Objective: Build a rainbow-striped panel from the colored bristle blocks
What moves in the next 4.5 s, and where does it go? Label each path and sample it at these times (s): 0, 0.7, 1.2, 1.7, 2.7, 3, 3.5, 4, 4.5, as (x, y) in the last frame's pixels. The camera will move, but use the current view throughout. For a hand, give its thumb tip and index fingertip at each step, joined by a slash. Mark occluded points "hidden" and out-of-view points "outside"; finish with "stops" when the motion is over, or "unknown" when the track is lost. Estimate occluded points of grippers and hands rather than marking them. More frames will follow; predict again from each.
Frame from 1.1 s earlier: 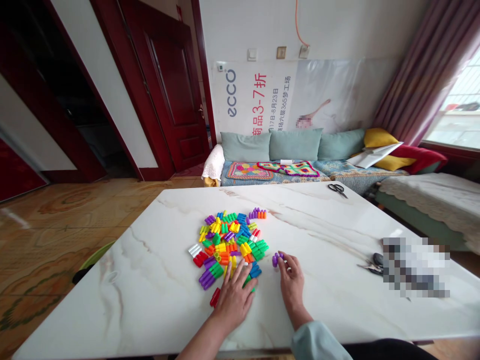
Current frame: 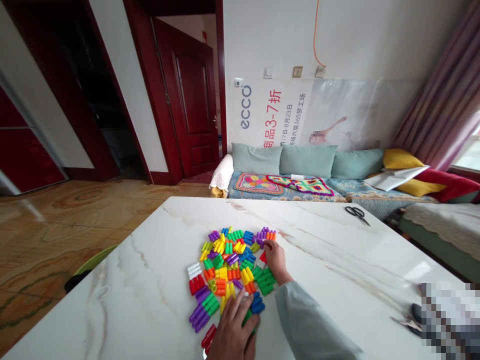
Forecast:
orange three-peg block: (272, 236) (270, 239) (269, 241) (276, 258) hidden hidden hidden (278, 270) (278, 270)
purple three-peg block: hidden (254, 245) (254, 245) (254, 245) (254, 245) (253, 248) (258, 249) (277, 240) (269, 235)
right hand: (267, 245)/(263, 244) (273, 241)/(272, 240) (275, 248)/(267, 236) (282, 267)/(274, 261) (256, 243)/(265, 241) (254, 250)/(256, 244) (259, 252)/(258, 246) (280, 242)/(280, 237) (275, 240)/(274, 235)

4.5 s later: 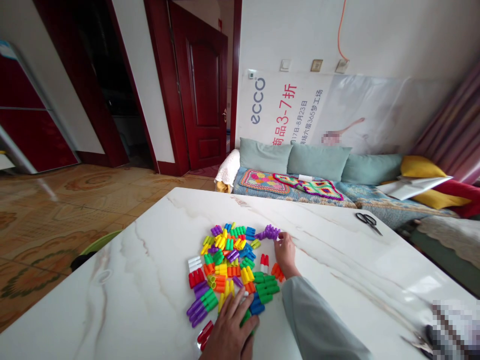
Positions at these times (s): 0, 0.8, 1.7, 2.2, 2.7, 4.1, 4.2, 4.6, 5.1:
purple three-peg block: (217, 231) (217, 231) (217, 231) (217, 231) (217, 231) (223, 229) (240, 247) (267, 284) (298, 267)
left hand: (242, 334)/(256, 322) (253, 338)/(259, 324) outside/(248, 344) (182, 355)/(193, 312) outside/(195, 309) (223, 233)/(228, 228) (241, 254)/(244, 246) (269, 291)/(267, 278) (257, 252)/(259, 252)
right hand: (279, 241)/(278, 236) (276, 271)/(274, 262) (280, 294)/(280, 273) (280, 294)/(281, 274) (280, 292)/(280, 274) (277, 295)/(281, 271) (276, 298)/(278, 274) (271, 287)/(269, 286) (300, 268)/(299, 271)

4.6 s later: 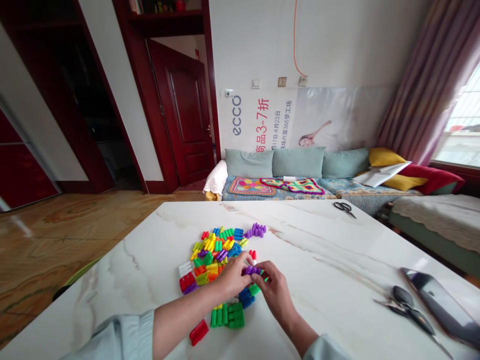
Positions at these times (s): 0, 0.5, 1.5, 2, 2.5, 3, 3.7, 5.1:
purple three-peg block: (251, 271) (283, 255) (281, 256) (281, 257) (281, 257) (281, 256) (267, 232) (262, 234)
left hand: (255, 278)/(252, 267) (245, 248)/(248, 249) (248, 239)/(249, 242) (252, 243)/(255, 238) (253, 243)/(253, 233) (213, 339)/(235, 303) unknown
right hand: (253, 271)/(253, 272) (284, 255)/(285, 259) (281, 257)/(284, 260) (281, 257)/(284, 261) (281, 257)/(284, 261) (281, 261)/(282, 258) (266, 235)/(266, 233) (258, 279)/(258, 273)

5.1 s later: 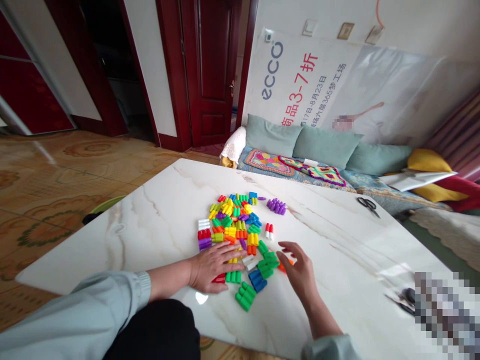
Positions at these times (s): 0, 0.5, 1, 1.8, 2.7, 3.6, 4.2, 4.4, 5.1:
blue stacked block: (257, 280) (255, 278) (258, 281) (281, 269) (269, 280) stops
purple three-peg block: (205, 243) (205, 243) (205, 243) (205, 243) (209, 240) (262, 230) (266, 204) stops
left hand: (225, 290)/(247, 270) (226, 290)/(245, 269) (226, 289)/(245, 269) (293, 282)/(284, 284) (206, 243)/(210, 240) (261, 229)/(262, 226) (266, 206)/(267, 204) (267, 207)/(266, 204) (230, 222)/(233, 221)
right hand: (280, 252)/(278, 246) (264, 293)/(253, 269) (264, 291)/(258, 273) (292, 277)/(292, 270) (280, 274)/(275, 268) (297, 254)/(301, 243) stops

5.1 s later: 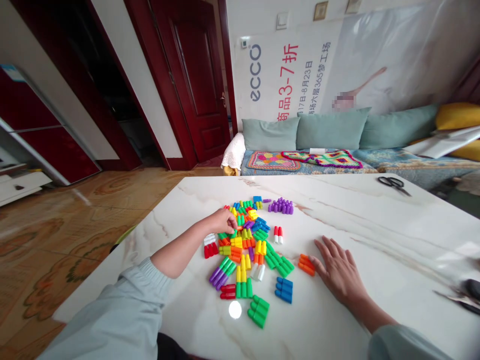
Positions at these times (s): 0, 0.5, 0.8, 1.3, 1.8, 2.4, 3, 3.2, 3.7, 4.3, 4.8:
purple three-peg block: (230, 224) (227, 222) (227, 224) (250, 209) (262, 215) (265, 215) (260, 212) (259, 211) (271, 212) stops
left hand: (233, 233)/(237, 230) (224, 228)/(231, 225) (224, 232)/(228, 228) (247, 211)/(247, 208) (259, 217)/(263, 215) (271, 217)/(265, 211) (254, 218)/(257, 212) (256, 212)/(260, 208) (272, 217)/(268, 209) (273, 216)/(268, 211) (272, 215)/(270, 214)

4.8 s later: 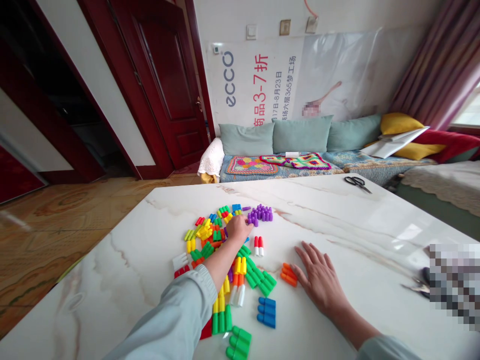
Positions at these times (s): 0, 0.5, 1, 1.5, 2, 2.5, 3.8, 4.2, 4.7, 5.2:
small purple single-peg block: (247, 209) (247, 209) (247, 208) (234, 212) hidden hidden hidden hidden hidden hidden
purple three-peg block: (191, 315) (191, 315) (191, 315) (191, 315) (191, 315) (191, 315) (224, 309) (251, 302) (275, 249) (268, 224)
left hand: (252, 225)/(249, 223) (250, 226)/(246, 221) (246, 210)/(250, 206) (236, 216)/(239, 212) (214, 248)/(217, 247) (200, 289)/(213, 269) (226, 334)/(220, 317) (255, 323)/(248, 307) (251, 299)/(260, 276) (261, 330)/(268, 305)
right hand: (294, 265)/(297, 249) (294, 265)/(297, 249) (294, 265)/(296, 249) (294, 264)/(297, 249) (295, 264)/(297, 249) (295, 264)/(297, 249) (257, 297)/(252, 275) (255, 312)/(252, 301) (279, 255)/(275, 249) (269, 229)/(270, 225)

